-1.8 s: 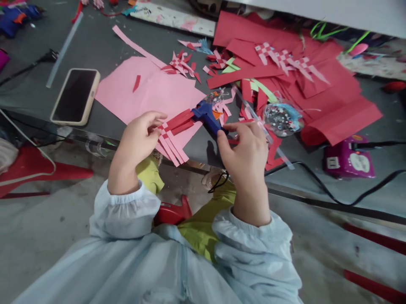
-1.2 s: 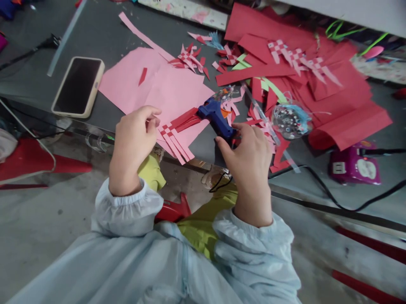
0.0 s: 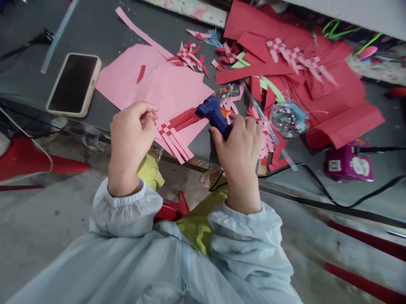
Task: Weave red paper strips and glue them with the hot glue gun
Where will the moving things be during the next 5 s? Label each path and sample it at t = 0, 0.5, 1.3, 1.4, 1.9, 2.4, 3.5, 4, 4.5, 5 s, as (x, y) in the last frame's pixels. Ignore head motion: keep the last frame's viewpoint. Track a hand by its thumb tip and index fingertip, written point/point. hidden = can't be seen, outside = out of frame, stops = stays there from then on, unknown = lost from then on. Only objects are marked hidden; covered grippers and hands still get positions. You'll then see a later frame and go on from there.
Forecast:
blue hot glue gun: (214, 111) (212, 109) (271, 96) (275, 98) (259, 125) (237, 137) (209, 139) stops
left hand: (149, 116)/(159, 112) (155, 121)/(162, 114) (172, 144)/(170, 139) (173, 142)/(170, 139) (164, 134)/(167, 132) (165, 131)/(166, 130) stops
right hand: (216, 128)/(229, 117) (207, 119)/(226, 111) (275, 114)/(242, 118) (279, 115)/(245, 119) (276, 136)/(240, 141) (252, 144)/(224, 151) (219, 147)/(208, 163) stops

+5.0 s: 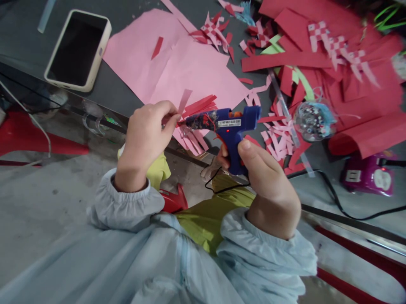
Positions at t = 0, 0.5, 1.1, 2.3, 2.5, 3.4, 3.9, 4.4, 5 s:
blue hot glue gun: (230, 129) (283, 110) (277, 107) (269, 108) (273, 106) (273, 105) (271, 104) (270, 105) hidden
left hand: (178, 117)/(179, 120) (177, 124)/(180, 123) (161, 129)/(181, 127) (171, 137)/(183, 135) (165, 136)/(181, 136) (149, 124)/(167, 120) (174, 130)/(184, 128) (171, 133)/(185, 128) (170, 135)/(185, 131)
right hand: (240, 141)/(223, 157) (298, 119)/(266, 133) (294, 116)/(256, 138) (283, 119)/(251, 137) (287, 117)/(250, 138) (290, 115)/(240, 123) (288, 113)/(239, 126) (286, 114)/(246, 131) unknown

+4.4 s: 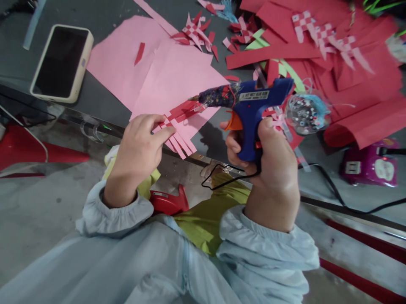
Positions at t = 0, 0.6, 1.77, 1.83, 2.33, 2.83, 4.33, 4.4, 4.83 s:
blue hot glue gun: (249, 105) hidden (231, 104) (228, 108) (220, 112) (230, 102) (228, 99) (229, 96) (228, 85)

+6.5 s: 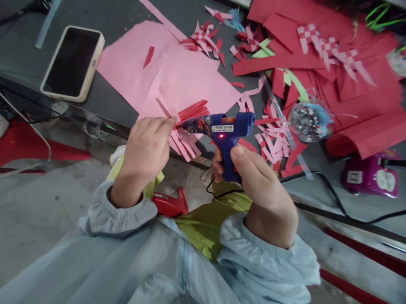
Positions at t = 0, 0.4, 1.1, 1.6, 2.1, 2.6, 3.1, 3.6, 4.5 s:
blue hot glue gun: (223, 135) (242, 126) (224, 133) (227, 133) (233, 121) (207, 139) (204, 141) (203, 143) (206, 137)
left hand: (165, 136)/(176, 119) (165, 137)/(177, 119) (165, 137)/(177, 120) (165, 136)/(176, 120) (178, 133)/(176, 121) (190, 140)/(177, 122) (192, 145)/(176, 121) (188, 142)/(176, 121) (186, 140)/(177, 122)
right hand: (233, 147)/(217, 161) (248, 142)/(226, 154) (234, 145)/(220, 161) (239, 144)/(222, 160) (228, 148)/(223, 141) (208, 159)/(220, 151) (204, 161)/(218, 153) (202, 167)/(216, 158) (207, 160)/(221, 142)

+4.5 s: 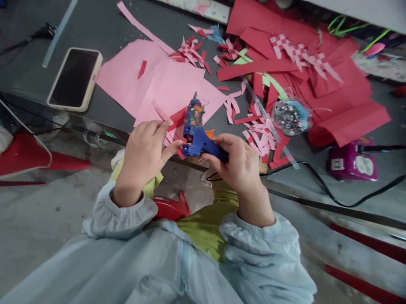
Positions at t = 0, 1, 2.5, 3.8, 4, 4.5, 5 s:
blue hot glue gun: (198, 136) (212, 136) (212, 135) (199, 147) stops
left hand: (179, 140)/(171, 125) (165, 138)/(172, 126) (165, 139)/(171, 126) (187, 149)/(172, 127) (189, 151)/(172, 127) (185, 146)/(172, 127) (183, 144)/(172, 127)
right hand: (200, 157)/(211, 140) (223, 148)/(224, 165) (224, 147)/(219, 163) (203, 166)/(210, 151) (202, 166)/(210, 151) (200, 170)/(209, 161) (200, 169)/(209, 159)

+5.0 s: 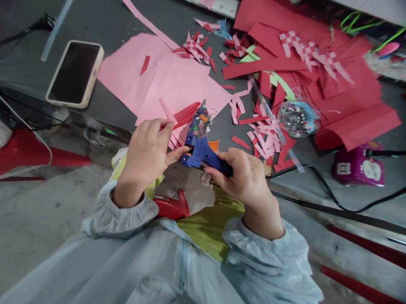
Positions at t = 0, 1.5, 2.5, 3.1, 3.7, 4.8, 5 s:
blue hot glue gun: (200, 145) (224, 135) (218, 136) (237, 135) (208, 147) (200, 145) (200, 144)
left hand: (186, 144)/(174, 126) (175, 142)/(174, 126) (174, 141)/(173, 126) (174, 141)/(174, 125) (188, 143)/(174, 124) stops
right hand: (203, 171)/(212, 161) (231, 146)/(217, 161) (226, 147)/(218, 169) (244, 148)/(220, 157) (209, 167)/(220, 154) (200, 171)/(206, 148) (200, 170)/(206, 147)

